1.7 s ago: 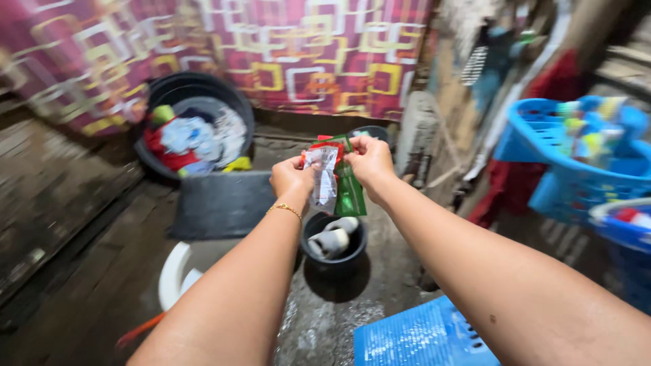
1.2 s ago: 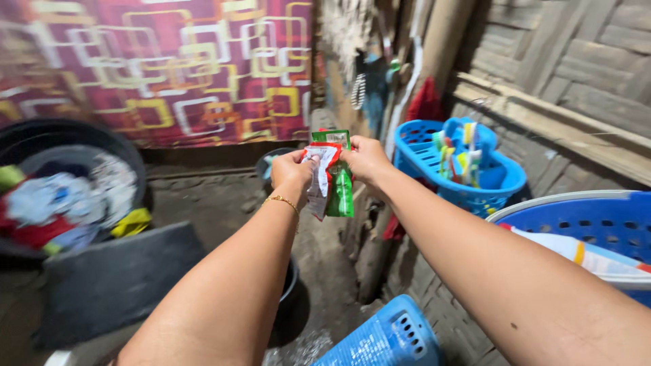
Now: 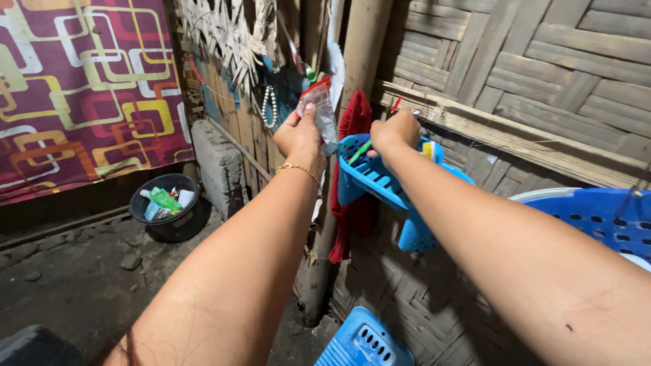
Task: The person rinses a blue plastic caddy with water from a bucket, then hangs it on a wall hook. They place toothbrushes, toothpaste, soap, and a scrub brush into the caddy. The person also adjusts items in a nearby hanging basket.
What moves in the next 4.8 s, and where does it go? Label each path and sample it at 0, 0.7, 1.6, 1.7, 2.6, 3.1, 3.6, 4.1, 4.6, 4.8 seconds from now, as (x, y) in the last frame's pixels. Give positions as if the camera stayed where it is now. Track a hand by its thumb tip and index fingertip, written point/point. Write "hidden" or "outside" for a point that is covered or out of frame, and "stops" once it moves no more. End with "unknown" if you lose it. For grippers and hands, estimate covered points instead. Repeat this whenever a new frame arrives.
green sachet: (364, 148) hidden hidden hidden (357, 129) (357, 129) (357, 129) (357, 129) hidden hidden
silver and red sachet: (320, 112) (375, 135) (361, 148) (355, 143) (362, 137) (357, 146) (370, 147) (370, 147) hidden hidden
left hand: (310, 104)/(307, 101) (368, 122)/(354, 126) (352, 156)/(350, 145) (343, 151)/(342, 133) (354, 152)/(344, 147) (344, 143)/(336, 139) (286, 174)/(270, 166) (77, 363)/outside unknown
right hand: (375, 119)/(386, 123) (391, 125)/(389, 122) (364, 143)/(365, 128) (365, 143)/(359, 132) (363, 155)/(354, 153) (361, 161)/(357, 144) (314, 173)/(314, 136) (164, 334)/(164, 221) outside unknown

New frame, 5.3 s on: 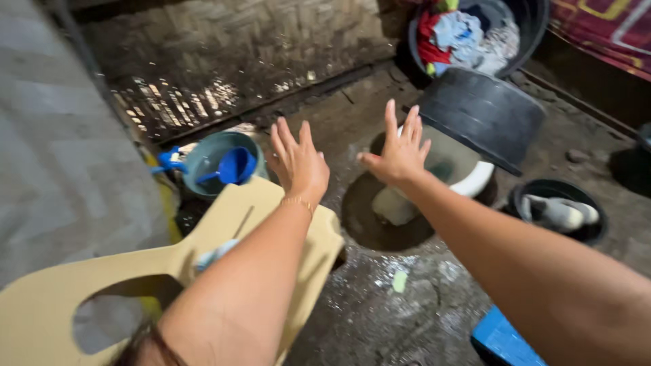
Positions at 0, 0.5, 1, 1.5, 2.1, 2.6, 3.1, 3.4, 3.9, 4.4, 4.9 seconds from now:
oval pink soap: hidden (218, 288) (218, 288) (218, 288) (213, 242) (215, 243) (220, 233) (265, 205) (469, 163) outside outside
rectangular pink soap: hidden (240, 295) (240, 295) (240, 295) (220, 249) (223, 259) (231, 224) (279, 199) (527, 160) outside outside
left hand: (321, 156)/(304, 124) (248, 212)/(229, 179) (223, 240)/(207, 210) (217, 249)/(211, 226) (238, 260)/(229, 245) (237, 257)/(227, 254) (252, 235)/(244, 231) (293, 206)/(285, 199) (467, 169)/(457, 158) outside outside
right hand: (359, 160)/(393, 101) (283, 202)/(296, 143) (265, 236)/(265, 185) (258, 253)/(246, 212) (251, 262)/(246, 243) (247, 272)/(242, 257) (262, 231)/(267, 221) (304, 202)/(311, 191) (493, 164)/(504, 157) outside outside

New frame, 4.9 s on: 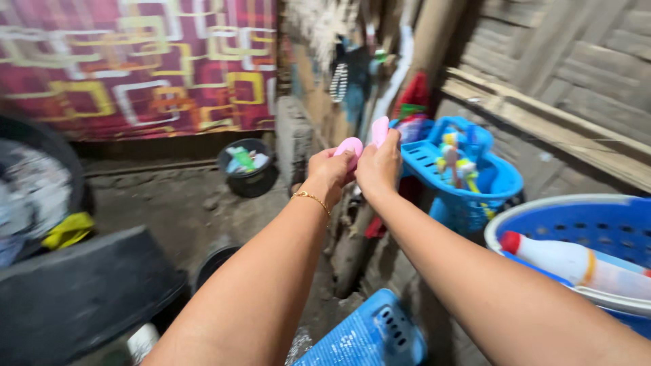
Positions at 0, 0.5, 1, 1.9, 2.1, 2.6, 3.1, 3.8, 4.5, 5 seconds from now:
oval pink soap: (349, 150) (410, 134) (417, 142) (422, 161) stops
rectangular pink soap: (379, 131) (444, 134) hidden hidden (427, 167) stops
left hand: (350, 148)/(350, 150) (413, 129)/(409, 132) (405, 146)/(402, 135) (399, 134)/(398, 133) (376, 146)/(363, 133) (230, 194)/(184, 172) outside unknown
right hand: (374, 145)/(386, 132) (421, 136)/(436, 128) (410, 149)/(440, 136) (414, 150)/(424, 149) (386, 159)/(395, 132) (245, 208)/(259, 148) outside unknown

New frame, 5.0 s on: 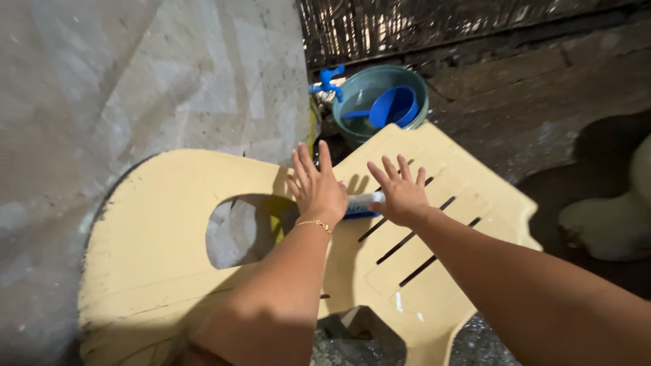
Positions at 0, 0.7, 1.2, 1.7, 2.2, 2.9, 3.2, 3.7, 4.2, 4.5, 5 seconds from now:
blue scrub brush: (361, 205) (401, 200) outside outside hidden hidden hidden hidden hidden hidden hidden
left hand: (341, 185)/(320, 141) (374, 201)/(352, 155) (579, 195)/(560, 122) outside unknown
right hand: (373, 210)/(370, 164) (424, 205)/(425, 194) outside outside unknown

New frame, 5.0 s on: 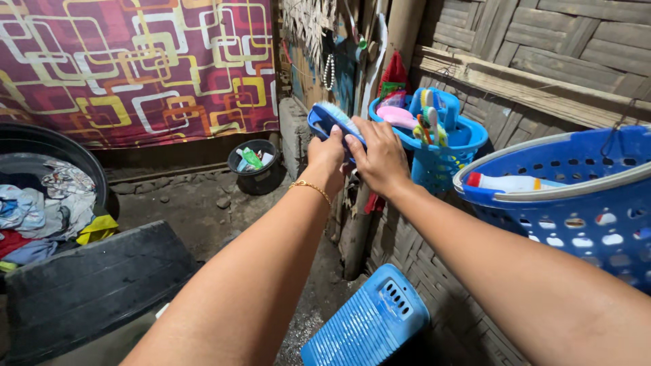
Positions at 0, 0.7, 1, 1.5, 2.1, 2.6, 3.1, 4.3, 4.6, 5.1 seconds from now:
blue scrub brush: (337, 126) (443, 76) (463, 91) (442, 98) stops
left hand: (337, 127)/(339, 131) (436, 119)/(427, 101) (433, 130)/(425, 107) (403, 137)/(390, 113) (315, 169)/(289, 145) (163, 238)/(113, 215) outside (126, 317)/(50, 305) (193, 283)/(131, 266) (250, 261)/(198, 240)
right hand: (350, 139)/(355, 118) (451, 107)/(480, 68) (458, 117)/(494, 83) (446, 117)/(485, 97) (331, 148)/(357, 103) (188, 218)/(203, 160) (15, 339)/(8, 268) (221, 258)/(222, 205) (281, 241)/(288, 192) (311, 229)/(319, 184)

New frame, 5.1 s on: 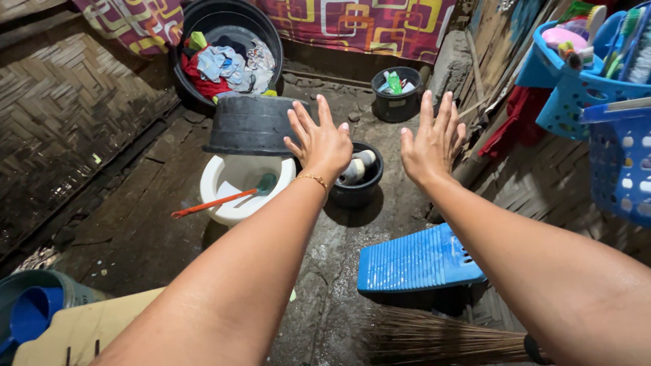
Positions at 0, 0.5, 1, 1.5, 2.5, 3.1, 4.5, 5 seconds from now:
left hand: (346, 128)/(319, 97) (369, 118)/(342, 85) (393, 102)/(367, 66) (353, 91)/(332, 63) (385, 85)/(368, 60) (439, 74)/(428, 45) (517, 86)/(533, 56) (608, 122)/(615, 106)
right hand: (403, 131)/(429, 93) (422, 122)/(451, 83) (440, 104)/(469, 65) (401, 92)/(422, 59) (421, 93)/(443, 62) (473, 84)/(502, 51) (540, 87)/(587, 56) (646, 91)/outside

